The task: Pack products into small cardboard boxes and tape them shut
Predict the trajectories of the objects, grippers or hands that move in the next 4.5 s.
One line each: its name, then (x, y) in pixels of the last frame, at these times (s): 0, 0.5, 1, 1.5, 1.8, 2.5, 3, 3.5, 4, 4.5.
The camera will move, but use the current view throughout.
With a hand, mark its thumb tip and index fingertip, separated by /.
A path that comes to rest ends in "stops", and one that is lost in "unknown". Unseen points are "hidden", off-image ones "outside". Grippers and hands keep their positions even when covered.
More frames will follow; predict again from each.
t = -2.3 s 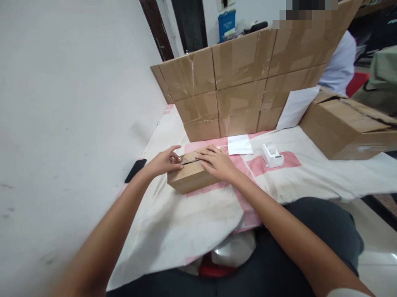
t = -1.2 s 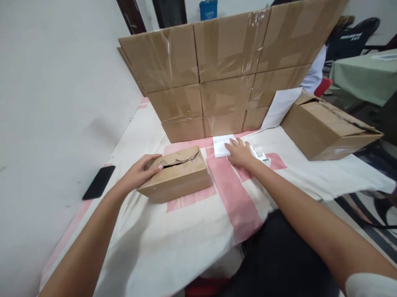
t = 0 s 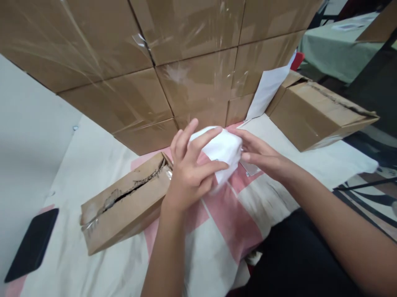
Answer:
small cardboard box with torn seam: (126, 205) (126, 205) (126, 205) (126, 205) (126, 205) (126, 205) (126, 205) (126, 205) (126, 205) (153, 197)
folded white paper: (220, 153) (234, 150) (236, 155) (236, 150) (235, 147) (221, 168) (209, 152) (211, 147) stops
left hand: (218, 162)/(223, 161) (221, 165)/(221, 149) (214, 165)/(216, 161) (211, 168)/(210, 170) (212, 174)/(211, 169) (188, 160)/(191, 156) (163, 161)/(163, 157) (161, 173)/(166, 164) (193, 173)/(196, 159) (175, 163)/(171, 170)
right hand: (242, 150)/(229, 133) (240, 149)/(247, 115) (240, 157)/(251, 115) (240, 159)/(246, 125) (240, 156)/(245, 127) (224, 163)/(220, 146) (203, 163)/(201, 152) (195, 158)/(193, 147) (202, 172)/(202, 176) (196, 183)/(189, 179)

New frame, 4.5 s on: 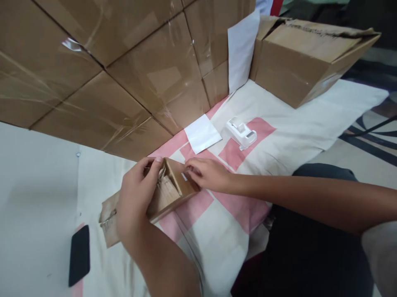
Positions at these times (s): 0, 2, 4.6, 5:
small cardboard box with torn seam: (158, 196) outside (320, 65) (320, 65)
small cardboard box with taped flaps: hidden hidden (84, 212) (157, 199)
yellow snack box: hidden hidden (103, 260) (174, 233)
left hand: (161, 160)/(162, 168) (88, 175)/(117, 166) (53, 195)/(71, 185) (67, 228)/(88, 227)
right hand: (191, 173)/(184, 171) outside (127, 251)/(72, 251) (189, 227)/(153, 230)

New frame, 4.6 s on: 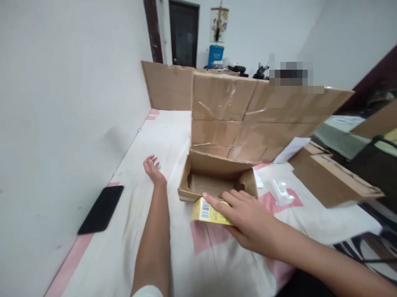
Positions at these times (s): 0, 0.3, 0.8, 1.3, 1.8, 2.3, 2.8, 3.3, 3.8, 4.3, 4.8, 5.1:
small cardboard box with taped flaps: (217, 177) (236, 198) (233, 193) (224, 213) (264, 243) (257, 242) (248, 229) (251, 225) (258, 228) (256, 228) (261, 228) (263, 234)
yellow snack box: (214, 212) (241, 228) (256, 229) (385, 237) (254, 237) (254, 235) (251, 234) (256, 229) (260, 232) (262, 231) (265, 229) (268, 235)
left hand: (158, 152)/(162, 152) (214, 180)/(207, 187) (234, 210)/(225, 206) (239, 243)/(240, 246) (258, 277)/(267, 286) (240, 242)/(234, 239) (231, 248)/(225, 220) (235, 242)/(232, 218) (238, 241)/(240, 216) (244, 237)/(243, 215) (246, 238)/(240, 216) (242, 239)/(242, 220)
right hand: (225, 217)/(202, 194) (251, 231)/(229, 216) (261, 249)/(239, 231) outside/(383, 224) (271, 238)/(255, 226) (273, 244)/(261, 234) (270, 232)/(261, 224) (275, 232)/(266, 220) (276, 238)/(265, 223) (278, 238)/(266, 221) (287, 235)/(276, 211) (295, 234)/(287, 209)

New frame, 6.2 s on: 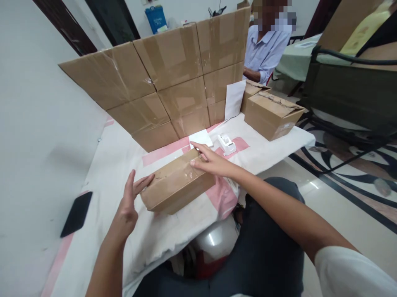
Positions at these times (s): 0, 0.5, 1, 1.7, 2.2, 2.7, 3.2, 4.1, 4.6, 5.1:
small cardboard box with taped flaps: (178, 181) (175, 177) (174, 177) (175, 178) (168, 175) stops
folded white paper: (200, 139) (200, 139) (202, 138) (210, 141) (208, 140) (205, 142) (203, 143) (199, 141) stops
left hand: (127, 209)/(131, 171) (169, 195)/(168, 175) (167, 195)/(165, 176) (174, 190)/(172, 172) (229, 158)/(221, 150) (223, 152)/(215, 151) (211, 137)/(206, 134) (233, 151)/(228, 129) stops
right hand: (193, 167)/(190, 142) (203, 138)/(208, 138) (209, 138)/(208, 130) (230, 138)/(231, 138) (228, 135)/(229, 139) (227, 138)/(228, 138) (225, 138)/(227, 136) (227, 136)/(230, 133) (233, 150)/(240, 149) (233, 152)/(240, 151)

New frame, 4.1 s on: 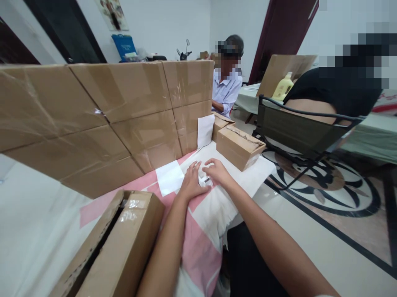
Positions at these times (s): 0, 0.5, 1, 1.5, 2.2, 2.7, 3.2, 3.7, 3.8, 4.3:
small cardboard box with taped flaps: (112, 247) (112, 247) (112, 247) (112, 247) (140, 253) (148, 248) (149, 243) (114, 266) (98, 269) (67, 285)
folded white paper: (170, 177) (170, 177) (170, 177) (170, 177) (170, 177) (170, 177) (170, 177) (170, 177) (170, 177) (162, 180)
left hand: (208, 187)/(201, 162) (208, 187)/(200, 161) (207, 188)/(200, 162) (191, 202)/(188, 184) (152, 292)/(137, 257) (137, 278)/(131, 249) (134, 280)/(129, 254) outside/(108, 280) outside/(86, 286) outside
right hand: (201, 171)/(204, 167) (209, 187)/(215, 185) (209, 189)/(216, 187) (195, 182)/(207, 184) (130, 247)/(142, 235) (138, 236)/(138, 232) (152, 230)/(173, 197) (136, 239)/(151, 218) (147, 214)/(161, 204) (170, 180)/(173, 172)

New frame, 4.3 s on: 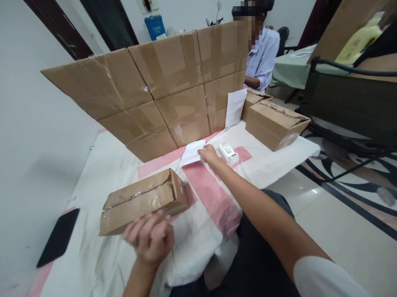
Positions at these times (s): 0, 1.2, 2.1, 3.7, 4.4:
folded white paper: (193, 153) (189, 162) (194, 154) (191, 149) (191, 149)
white sheet with printed labels: (235, 108) (235, 108) (235, 108) (237, 112) (204, 167)
left hand: (160, 223)/(165, 222) (192, 170)/(192, 166) (228, 200)/(213, 200) (226, 198)/(214, 199) (201, 177)/(198, 172)
right hand: (199, 153)/(202, 147) (199, 157)/(203, 149) (189, 154)/(192, 148) (237, 116)/(243, 112) (213, 165)/(210, 157)

